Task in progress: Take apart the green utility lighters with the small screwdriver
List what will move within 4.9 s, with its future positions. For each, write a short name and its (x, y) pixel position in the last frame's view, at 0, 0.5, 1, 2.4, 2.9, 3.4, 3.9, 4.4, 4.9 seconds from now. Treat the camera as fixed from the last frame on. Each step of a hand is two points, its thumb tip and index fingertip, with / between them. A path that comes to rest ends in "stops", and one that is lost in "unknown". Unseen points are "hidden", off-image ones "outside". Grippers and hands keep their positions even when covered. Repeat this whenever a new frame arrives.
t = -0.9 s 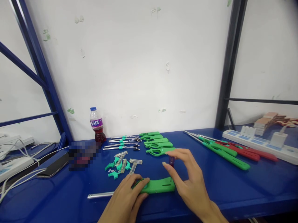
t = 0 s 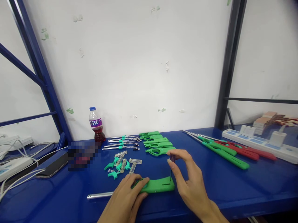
right hand: (172, 161)/(169, 153) (169, 161)/(165, 149) (169, 161)/(167, 153) (171, 159)/(168, 145) (168, 160)/(166, 147) (169, 161)/(166, 145) (169, 161)/(165, 148) (168, 163)/(166, 149) (166, 166)/(161, 150)

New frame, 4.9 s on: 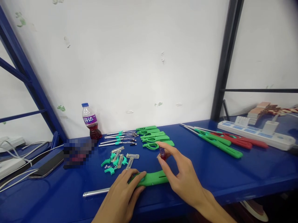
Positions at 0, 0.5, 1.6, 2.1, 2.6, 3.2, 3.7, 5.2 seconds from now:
small purple screwdriver: (163, 155) (163, 156) (166, 154) (172, 150) (170, 157) (168, 163) (177, 158) (159, 179)
green utility lighter body: (151, 179) (151, 179) (151, 179) (151, 178) (149, 173) (148, 172) (151, 166) (151, 175)
metal nozzle tube with teal collar: (101, 192) (101, 191) (101, 192) (101, 192) (96, 194) (99, 192) (99, 190) (97, 198)
teal lighter trigger: hidden hidden hidden hidden (140, 175) (137, 174) (146, 167) (147, 175)
left hand: (141, 184)/(148, 172) (141, 184)/(147, 173) (141, 184)/(148, 172) (141, 183)/(148, 172) (138, 182)/(141, 168) (137, 180)/(140, 166) (132, 181)/(136, 168) (135, 181)/(139, 173)
right hand: (162, 160)/(156, 144) (162, 158)/(156, 143) (166, 155)/(161, 140) (171, 155)/(170, 142) unknown

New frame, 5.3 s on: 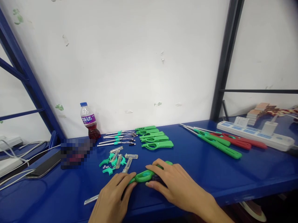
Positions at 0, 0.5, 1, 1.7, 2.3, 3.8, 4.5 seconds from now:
left hand: (135, 181)/(137, 175) (131, 177)/(134, 177) (133, 180)/(134, 180) stops

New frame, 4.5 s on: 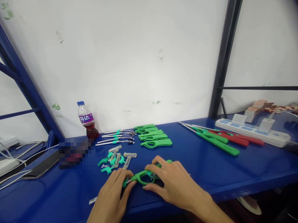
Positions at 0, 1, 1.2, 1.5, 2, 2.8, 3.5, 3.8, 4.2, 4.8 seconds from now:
small purple screwdriver: (156, 177) (163, 174) (170, 168) (177, 162) (182, 157) (180, 157) (180, 166) (177, 172) (177, 173) (128, 155)
green utility lighter body: (149, 178) (150, 179) (153, 177) (155, 175) (156, 175) (153, 171) (151, 170) stops
green lighter cover half: (151, 171) (155, 164) (159, 156) (167, 151) (168, 143) (171, 148) (173, 155) stops
metal nozzle tube with teal collar: (95, 200) (125, 184) stops
teal lighter trigger: hidden (149, 177) (149, 177) (149, 177) (150, 177) (146, 172) stops
clear plastic fuel tank: hidden hidden hidden (162, 169) (164, 168) (161, 165) (159, 163) stops
right hand: (144, 188)/(145, 171) (148, 173)/(147, 159) (154, 163)/(153, 151) (164, 154)/(160, 143) (170, 146)/(166, 141) (170, 148)/(166, 144) (174, 160)/(178, 168) (170, 166)/(173, 170) (175, 170)/(175, 175) (126, 158)/(129, 155)

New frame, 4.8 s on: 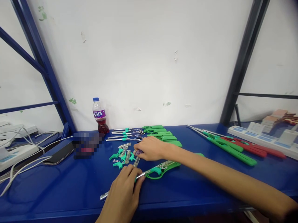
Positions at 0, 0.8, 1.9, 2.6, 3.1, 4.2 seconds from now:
small purple screwdriver: (139, 152) (187, 184) (191, 185) (191, 185) (191, 183) (193, 186)
green utility lighter body: (162, 170) (163, 182) (165, 185) (164, 184) (166, 185) (167, 187)
metal nozzle tube with teal collar: (137, 178) (107, 190) (112, 189) (128, 185) (120, 190) (125, 182)
teal lighter trigger: (157, 171) (157, 180) (159, 183) (130, 172) stops
clear plastic fuel tank: (169, 164) (171, 176) (175, 179) (174, 179) (176, 178) (170, 181)
left hand: (141, 174)/(144, 177) (143, 179)/(148, 168) (149, 177)/(153, 182) (123, 165)/(123, 172) (156, 184)/(166, 176) (153, 177)/(159, 185)
right hand: (137, 155)/(140, 152) (176, 178)/(166, 171) (173, 180)/(170, 180) (174, 178)/(170, 179) (175, 178)/(173, 180) (178, 177)/(174, 177)

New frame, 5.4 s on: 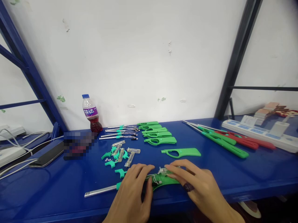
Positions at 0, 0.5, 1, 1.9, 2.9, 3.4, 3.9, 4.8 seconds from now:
small purple screwdriver: (189, 186) (190, 194) (175, 177) (182, 183) (183, 185) stops
green utility lighter body: (161, 180) (159, 183) (155, 183) stops
metal nozzle tube with teal collar: (114, 188) (113, 188) (122, 185) (121, 186) (126, 150) (122, 136) (123, 139) hidden
clear plastic fuel tank: (167, 171) (166, 177) (156, 169) (142, 165) stops
left hand: (150, 178)/(156, 168) (149, 181)/(159, 183) (127, 169)/(131, 173) (121, 183)/(127, 180) (115, 153)/(123, 147) (124, 139)/(124, 135) (123, 141)/(123, 137) (124, 139)/(123, 134)
right hand: (183, 174)/(165, 168) (178, 177)/(163, 175) (159, 171)/(152, 167) (165, 184)/(162, 177) stops

